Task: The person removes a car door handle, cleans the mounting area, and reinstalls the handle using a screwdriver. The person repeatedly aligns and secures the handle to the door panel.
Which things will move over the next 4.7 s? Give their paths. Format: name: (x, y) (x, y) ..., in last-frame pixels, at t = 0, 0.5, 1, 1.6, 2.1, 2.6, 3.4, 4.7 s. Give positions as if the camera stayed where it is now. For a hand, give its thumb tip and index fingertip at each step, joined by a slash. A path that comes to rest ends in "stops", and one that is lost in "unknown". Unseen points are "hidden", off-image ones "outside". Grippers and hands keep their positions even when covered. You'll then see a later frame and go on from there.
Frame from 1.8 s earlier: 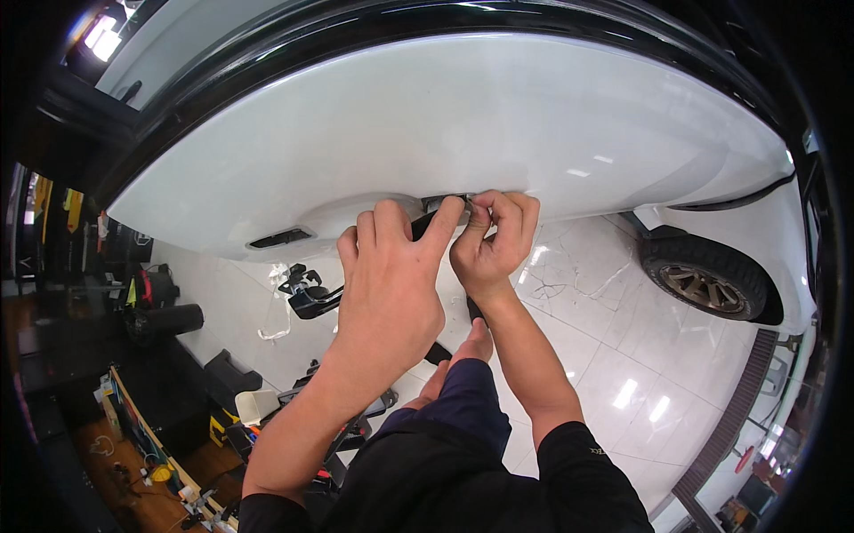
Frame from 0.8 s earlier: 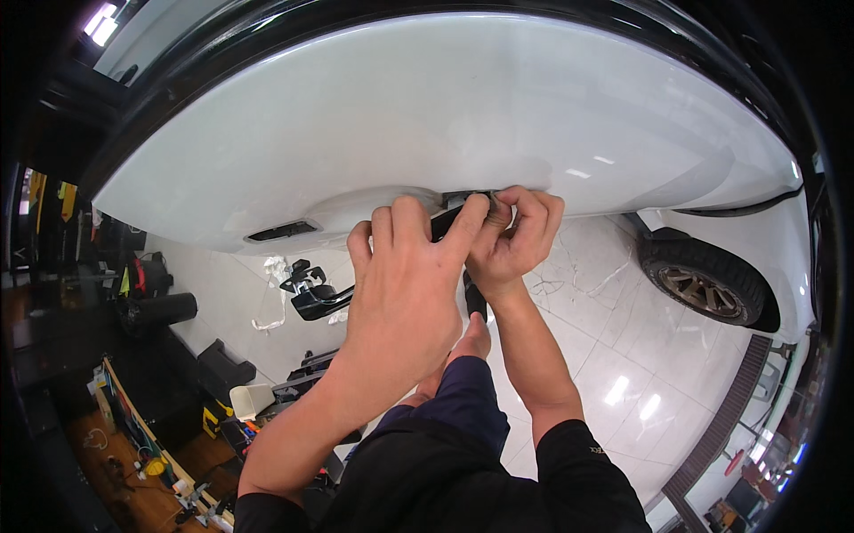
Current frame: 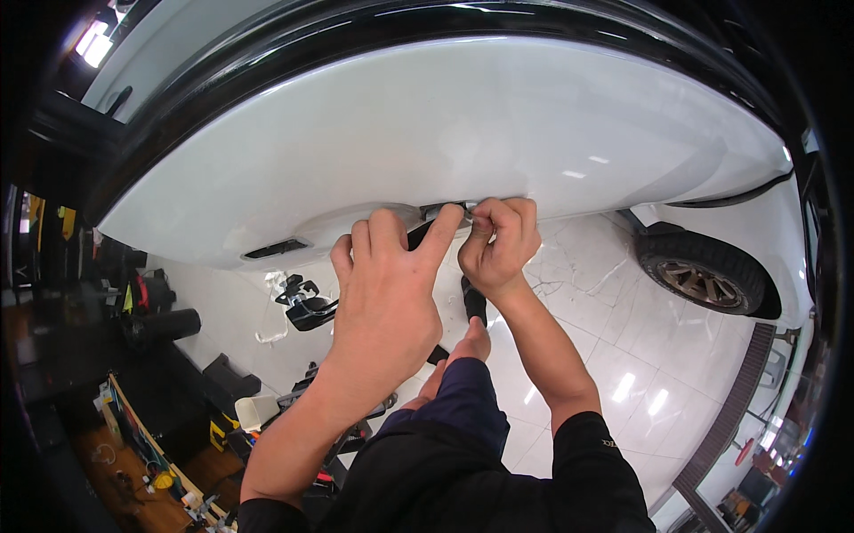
glossy black car door handle: (376, 276) (375, 274) (381, 273) (383, 276) (385, 277) (385, 286) (395, 287) (375, 282)
left hand: (402, 285)/(449, 209) (401, 287)/(447, 208) (437, 265)/(470, 206) (439, 265)/(465, 209) (440, 270)/(468, 213) (437, 276)/(472, 214) (453, 273)/(483, 210) (420, 278)/(467, 218)
right hand: (484, 203)/(479, 206) (477, 203)/(479, 200) (481, 202)/(481, 198) (483, 212)/(469, 218) (484, 208)/(478, 215) (490, 210)/(484, 216) (501, 209)/(494, 221) (476, 209)/(465, 220)

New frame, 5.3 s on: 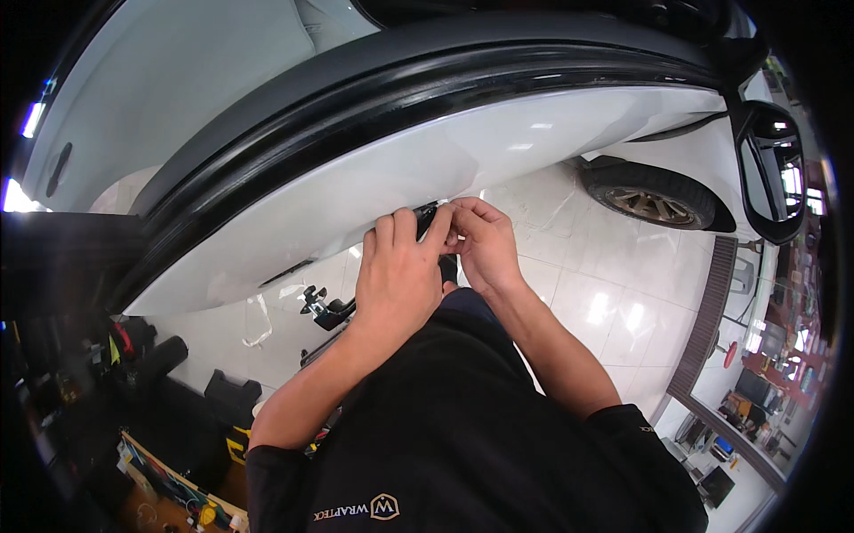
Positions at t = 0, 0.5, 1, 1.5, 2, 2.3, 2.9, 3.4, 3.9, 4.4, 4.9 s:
left hand: (426, 262)/(442, 210) (453, 271)/(446, 260) (433, 209)/(438, 202) (430, 207)/(428, 201) (426, 238)/(422, 235) (417, 267)/(415, 258) (409, 301)/(407, 277) (382, 321)/(386, 289) (384, 302)/(382, 270) (389, 227)/(397, 225) (394, 220)/(407, 208)
right hand: (452, 209)/(443, 209) (440, 213)/(436, 217) (447, 218)/(441, 221) (446, 220)/(437, 222) (439, 210)/(428, 207) (445, 200)/(428, 203) (436, 196)/(418, 212) (432, 187)/(415, 198) (429, 191)/(414, 198) (427, 200)/(425, 218) (421, 205)/(418, 226)

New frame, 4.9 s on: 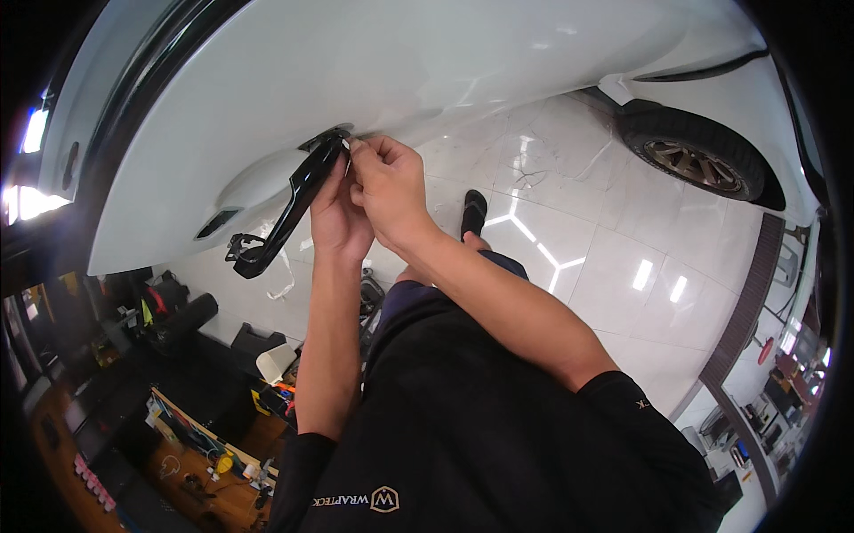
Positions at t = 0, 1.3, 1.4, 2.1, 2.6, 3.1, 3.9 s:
glossy black car door handle: (292, 213) (289, 216) (287, 216) (304, 214) (313, 216) (335, 211) (315, 223)
left hand: (334, 157)/(350, 142) (362, 148)/(369, 133) (365, 147)/(367, 134) (397, 154)/(388, 131) (399, 147)/(400, 130) (413, 160)/(414, 146) (393, 151)/(404, 136)
right hand: (354, 136)/(350, 159) (375, 138)/(374, 156) (382, 142)/(383, 157) (371, 146)/(378, 134) (387, 141)/(393, 138) (395, 151)/(400, 152) (395, 154)/(399, 152)

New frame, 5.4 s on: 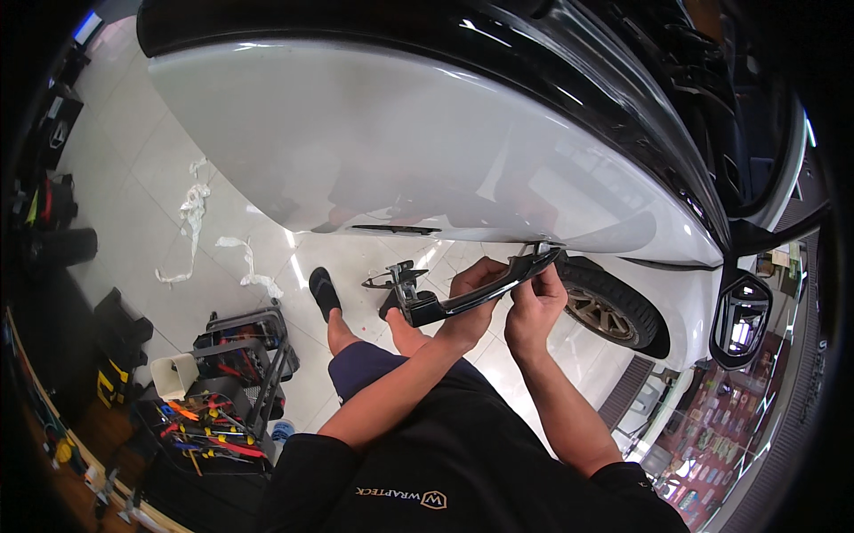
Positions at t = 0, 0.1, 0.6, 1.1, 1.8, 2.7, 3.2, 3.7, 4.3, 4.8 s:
glossy black car door handle: (478, 296) (479, 295) (481, 278) (481, 278) (465, 270) (464, 265) (459, 266) (462, 271) stops
left hand: (512, 276)/(513, 277) (510, 277)/(511, 278) (475, 294)/(484, 289) (484, 357)/(483, 350) (523, 276)/(553, 244) (517, 273)/(552, 232) (513, 272)/(552, 231) stops
right hand: (519, 263)/(517, 268) (518, 264)/(514, 268) (494, 287)/(491, 295) (486, 302)/(482, 296) (542, 243)/(542, 235) (555, 247)/(548, 231) (549, 233)/(542, 225) (556, 239)/(544, 230) stops

